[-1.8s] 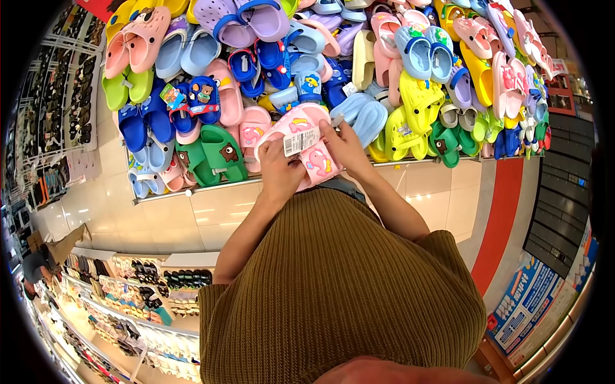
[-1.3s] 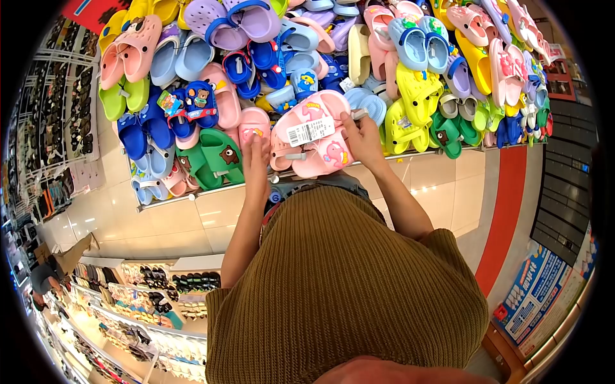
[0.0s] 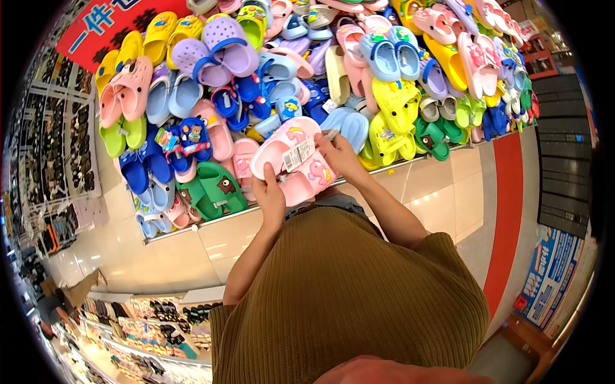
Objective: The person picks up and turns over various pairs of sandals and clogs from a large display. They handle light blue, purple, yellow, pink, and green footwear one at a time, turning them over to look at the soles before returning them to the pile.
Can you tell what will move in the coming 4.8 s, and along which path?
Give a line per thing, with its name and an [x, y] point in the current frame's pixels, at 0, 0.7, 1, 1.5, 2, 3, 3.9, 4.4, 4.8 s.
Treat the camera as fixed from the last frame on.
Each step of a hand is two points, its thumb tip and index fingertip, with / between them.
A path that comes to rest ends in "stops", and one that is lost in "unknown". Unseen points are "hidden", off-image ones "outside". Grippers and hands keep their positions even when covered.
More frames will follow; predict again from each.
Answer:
pair of pink cartoon slides: [293, 160] [300, 155] [372, 60] outside [368, 5] hidden hidden hidden hidden
pair of light blue cartoon clogs with white straps: hidden hidden [315, 161] [315, 161] [315, 161] [315, 160] [302, 163] [297, 176] [294, 180]
left hand: [267, 163]/[276, 160] [286, 171]/[280, 160] [302, 182]/[301, 171] [286, 191]/[293, 190] [284, 189]/[288, 187] [315, 163]/[305, 158] [297, 161]/[287, 155] [268, 169]/[269, 163] [257, 166]/[269, 165]
right hand: [316, 138]/[318, 139] [324, 133]/[314, 138] [371, 39]/[373, 42] outside outside [350, 135]/[356, 128] [312, 164]/[316, 160] [308, 188]/[303, 174] [308, 188]/[310, 160]

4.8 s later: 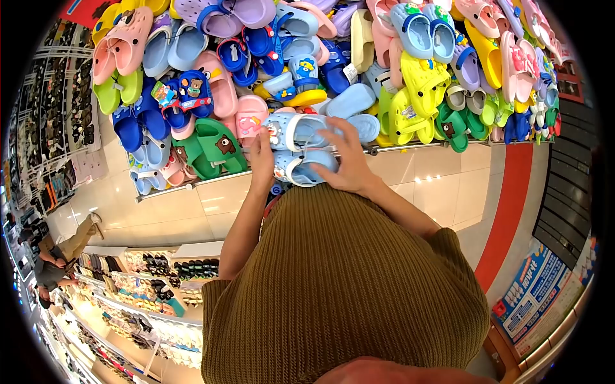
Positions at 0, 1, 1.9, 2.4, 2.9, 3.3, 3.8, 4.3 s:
pair of light blue cartoon clogs with white straps: [301, 149] [303, 149] [305, 143] [420, 46] outside [435, 5] stops
left hand: [261, 128]/[275, 128] [261, 126]/[276, 125] [273, 117]/[284, 118] [291, 135]/[306, 145] [271, 150]/[284, 153] [267, 149]/[279, 153] [337, 150]/[328, 128] [347, 144]/[355, 109]
right hand: [315, 161]/[322, 130] [325, 124]/[316, 128] [318, 158]/[315, 140] [434, 62]/[437, 55] [439, 1]/[455, 8] [421, 36]/[441, 26] [357, 132]/[374, 111] [356, 124]/[368, 121]

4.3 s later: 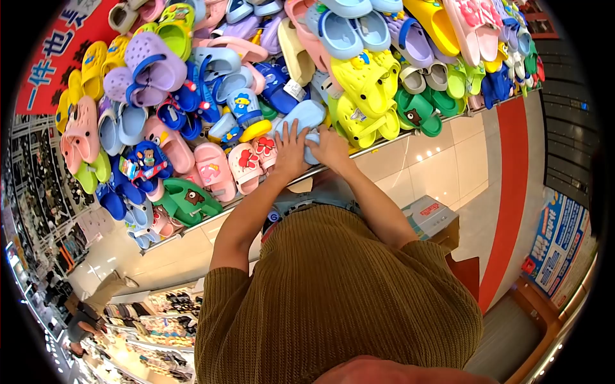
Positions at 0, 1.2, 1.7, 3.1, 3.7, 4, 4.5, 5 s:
pair of light blue panda clogs: [303, 128] [257, 170] [261, 165] [265, 189] [256, 192] [267, 190] [295, 177] [311, 169]
left hand: [308, 164]/[305, 128] [222, 187]/[241, 175] [243, 207]/[248, 188] [215, 179]/[240, 172] [234, 182]/[239, 176] [247, 173]/[255, 167] [289, 179]/[283, 153] [315, 168]/[297, 143]
right hand: [308, 143]/[321, 135] [267, 172]/[277, 152] [274, 169]/[274, 159] [252, 217]/[254, 197] [261, 211]/[253, 203] [279, 209]/[272, 200] [307, 194]/[307, 183] [329, 188]/[331, 176]

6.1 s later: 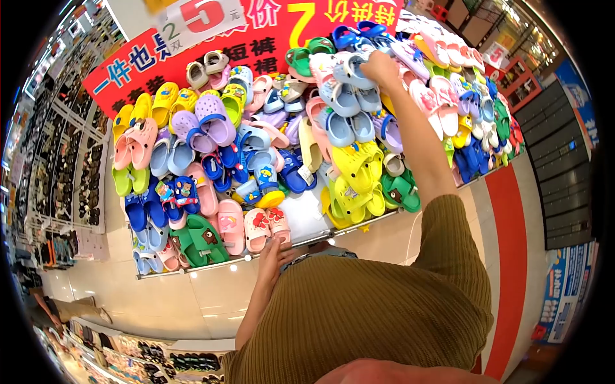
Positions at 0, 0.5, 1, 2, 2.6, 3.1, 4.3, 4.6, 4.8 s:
pair of pink clogs with red bows: [267, 228] [267, 228] [267, 228] [273, 225] [271, 231] [272, 237] [286, 217] [304, 213] [308, 206]
left hand: [277, 238]/[284, 238] [253, 245]/[261, 247] [248, 244]/[255, 244] [255, 251]/[260, 249] [254, 226]/[255, 227] [238, 229]/[256, 221] [279, 203]/[275, 202] [309, 197]/[298, 197] [286, 187]/[283, 185]
right hand: [366, 67]/[372, 62] [356, 54]/[364, 52] [316, 70]/[327, 62] [286, 218]/[278, 216] [275, 242]/[275, 232] [283, 249]/[287, 243] [298, 239]/[291, 215] [306, 224]/[307, 205] [311, 209]/[317, 192]

